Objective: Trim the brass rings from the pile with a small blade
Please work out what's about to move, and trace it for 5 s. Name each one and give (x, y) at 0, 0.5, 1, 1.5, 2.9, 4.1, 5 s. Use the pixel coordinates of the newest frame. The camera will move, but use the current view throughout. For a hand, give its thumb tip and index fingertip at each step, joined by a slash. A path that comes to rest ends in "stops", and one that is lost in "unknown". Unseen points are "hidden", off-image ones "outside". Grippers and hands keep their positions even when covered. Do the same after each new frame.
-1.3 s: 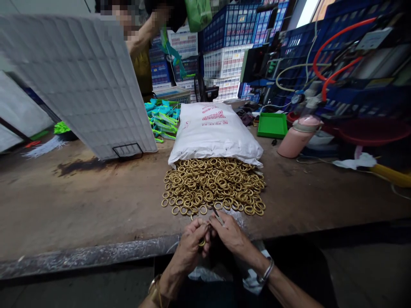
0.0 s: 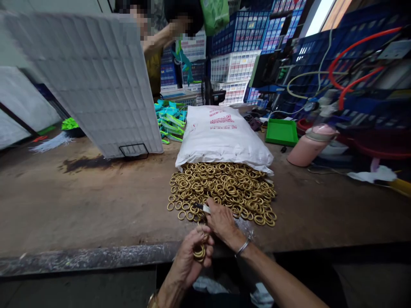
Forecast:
small blade with white-wrapped handle: (204, 208) (222, 213) (230, 219) (230, 221) (211, 214) (226, 224) (217, 232)
bunch of brass rings: (200, 252) (203, 252) (207, 252) (211, 252) (197, 252) hidden hidden
brass ring: hidden (211, 217) (217, 227) (219, 230) hidden hidden hidden
left hand: (204, 232)/(208, 231) (208, 223)/(207, 226) (219, 231)/(223, 234) (219, 230)/(220, 237) (201, 232)/(203, 237) (216, 228)/(216, 237) (213, 230)/(212, 237)
right hand: (210, 212)/(208, 208) (216, 214)/(216, 217) (220, 222)/(221, 226) (221, 223)/(222, 229) (221, 220)/(218, 215) (218, 222)/(221, 230) (229, 237)/(220, 231)

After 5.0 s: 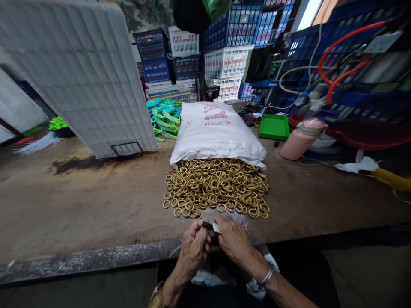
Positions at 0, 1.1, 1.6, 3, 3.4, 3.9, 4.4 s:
small blade with white-wrapped handle: (213, 227) (201, 211) (216, 223) (217, 214) (216, 219) (212, 226) (215, 215)
left hand: (209, 225)/(208, 233) (192, 226)/(195, 226) (190, 222)/(191, 227) (208, 221)/(210, 231) (204, 221)/(206, 231) (205, 220)/(204, 228) (198, 224)/(201, 233)
right hand: (224, 231)/(216, 226) (210, 215)/(203, 207) (223, 226)/(214, 216) (208, 214)/(211, 228) (207, 217)/(209, 224) (219, 232)/(211, 228) (222, 221)/(216, 218)

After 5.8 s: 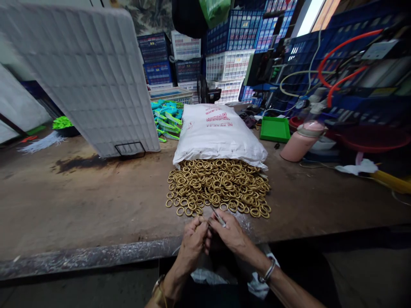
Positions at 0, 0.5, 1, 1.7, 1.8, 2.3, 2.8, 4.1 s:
small blade with white-wrapped handle: (218, 217) (217, 223) (213, 225) (215, 221) (219, 217) (217, 200) (225, 208) (233, 217)
bunch of brass rings: hidden (203, 243) (201, 242) (199, 240) (211, 254) hidden hidden hidden
brass ring: (208, 222) (208, 221) (209, 224) (212, 229) (226, 248) hidden hidden hidden
brass ring: hidden hidden hidden hidden hidden hidden (219, 207) (223, 227)
left hand: (208, 220)/(209, 228) (205, 220)/(206, 226) (206, 220)/(205, 227) (213, 233)/(213, 244) (225, 247)/(224, 257) (228, 252)/(228, 254) (231, 253)/(233, 263) (224, 227)/(225, 235)
right hand: (210, 218)/(213, 225) (216, 224)/(212, 228) (220, 230)/(213, 227) (224, 228)/(218, 225) (227, 222)/(221, 219) (221, 202)/(220, 200) (225, 209)/(221, 207) (227, 220)/(227, 230)

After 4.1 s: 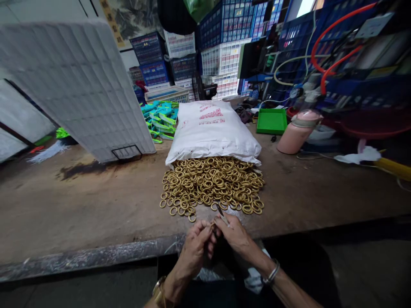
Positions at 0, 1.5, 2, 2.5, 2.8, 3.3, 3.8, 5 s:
small blade with white-wrapped handle: (222, 215) (213, 206) (222, 213) (218, 212) (217, 211) (211, 222) (218, 213) (214, 220)
brass ring: (212, 225) (193, 236) hidden hidden hidden hidden hidden hidden
brass ring: hidden hidden (208, 215) (207, 216) (207, 219) (204, 228) (207, 230) hidden
left hand: (212, 225)/(213, 233) (193, 218)/(196, 228) (207, 212)/(208, 215) (208, 216)/(208, 226) (205, 217)/(207, 225) (204, 217)/(203, 225) (204, 227)/(206, 237) (202, 221)/(200, 226)
right hand: (216, 218)/(217, 228) (214, 208)/(210, 208) (212, 213)/(213, 219) (209, 212)/(211, 220) (210, 211)/(211, 219) (221, 232)/(211, 225) (220, 219)/(216, 218) (205, 219)/(203, 218)

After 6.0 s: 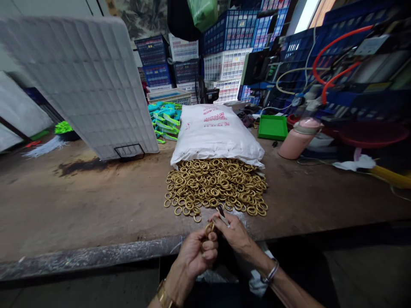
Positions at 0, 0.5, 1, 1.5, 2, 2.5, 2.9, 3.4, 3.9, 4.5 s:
small blade with white-wrapped handle: (222, 216) (223, 220) (219, 223) (220, 214) (215, 198) (224, 200) (221, 211) (217, 215) (218, 220) (212, 223)
bunch of brass rings: hidden hidden hidden (204, 248) (200, 244) (195, 237) hidden hidden hidden hidden
brass ring: (210, 227) (209, 225) (213, 231) (213, 235) hidden hidden hidden hidden hidden hidden
left hand: (211, 228)/(210, 230) (210, 227)/(209, 230) (212, 230)/(211, 232) (212, 234)/(210, 237) (202, 228)/(207, 229) (201, 215)/(202, 218) (205, 214)/(207, 215) (208, 219)/(210, 226) (206, 219)/(208, 224) (208, 218)/(207, 228)
right hand: (214, 216)/(211, 223) (220, 222)/(218, 227) (229, 232)/(220, 228) (229, 221)/(220, 216) (221, 202)/(214, 196) (219, 198)/(217, 203) (212, 210)/(216, 222) (209, 214)/(212, 222) (218, 222)/(214, 226) (223, 230)/(212, 223)

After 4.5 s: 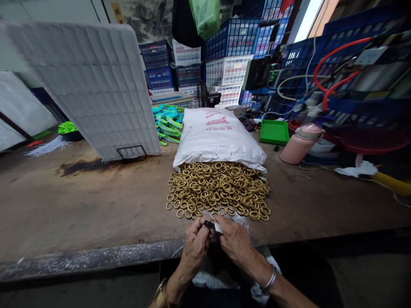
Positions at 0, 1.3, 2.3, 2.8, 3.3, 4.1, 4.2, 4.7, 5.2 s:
small blade with white-wrapped handle: (215, 227) (220, 220) (217, 227) (221, 223) (223, 224) (216, 213) (214, 208) (203, 202) (206, 202)
bunch of brass rings: hidden (196, 243) hidden hidden (204, 246) (199, 251) (196, 245) (189, 238) (190, 235)
brass ring: hidden hidden (209, 227) (210, 227) (212, 226) (205, 229) (199, 226) hidden hidden
left hand: (211, 221)/(209, 232) (199, 223)/(201, 234) (208, 222)/(209, 232) (212, 227)/(213, 235) (208, 223)/(207, 232) (202, 228)/(202, 237) (198, 225)/(201, 236) (192, 220)/(196, 224) (194, 215)/(194, 224)
right hand: (226, 234)/(214, 226) (228, 227)/(220, 222) (214, 226)/(214, 228) (212, 221)/(215, 230) (218, 225)/(217, 231) (225, 219)/(218, 215) (222, 215)/(214, 207) (213, 205)/(207, 201) (216, 208)/(210, 202)

